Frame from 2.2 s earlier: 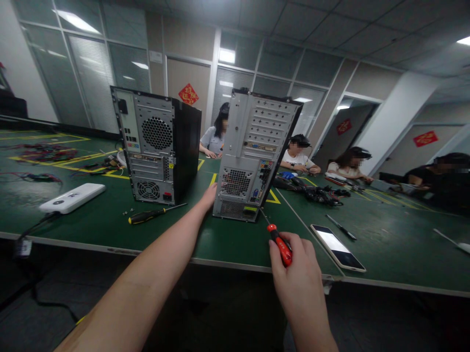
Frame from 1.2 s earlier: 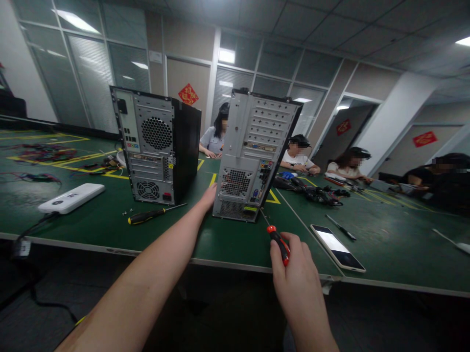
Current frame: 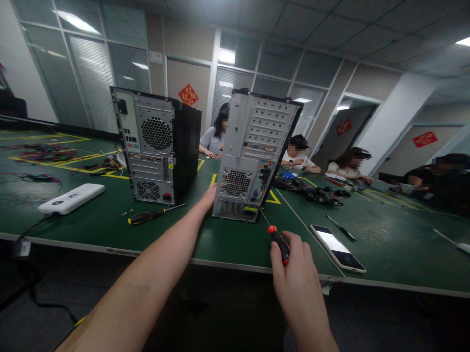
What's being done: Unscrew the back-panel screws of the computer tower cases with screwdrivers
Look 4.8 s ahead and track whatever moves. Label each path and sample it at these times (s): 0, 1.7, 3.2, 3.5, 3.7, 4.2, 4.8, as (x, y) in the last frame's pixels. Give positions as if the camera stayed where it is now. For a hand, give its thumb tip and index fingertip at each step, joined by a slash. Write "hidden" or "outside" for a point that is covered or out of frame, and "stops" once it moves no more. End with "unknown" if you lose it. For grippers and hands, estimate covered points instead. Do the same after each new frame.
right hand: (277, 242)/(278, 235) (277, 244)/(274, 235) (277, 243)/(275, 237) (274, 251)/(274, 238) (275, 249)/(274, 237) (275, 244)/(275, 236) (275, 249)/(274, 239)

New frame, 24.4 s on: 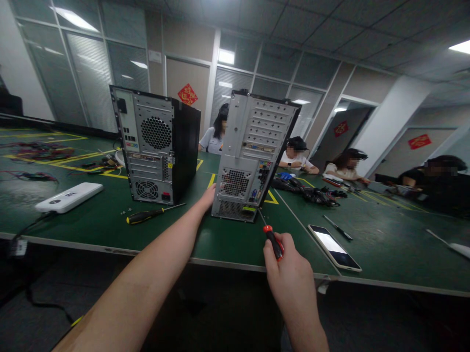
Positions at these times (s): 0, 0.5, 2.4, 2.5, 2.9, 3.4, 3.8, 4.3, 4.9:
red and black screwdriver: (272, 238) (272, 237) (291, 238) (295, 242) (297, 251) (264, 254) (262, 257) (260, 259) (259, 261)
right hand: (269, 241)/(270, 242) (272, 240)/(271, 242) (290, 239)/(292, 239) (294, 243)/(295, 243) (298, 253)/(295, 248) (265, 263)/(263, 248) (266, 263)/(261, 252) (264, 265)/(257, 253) (261, 275)/(255, 254)

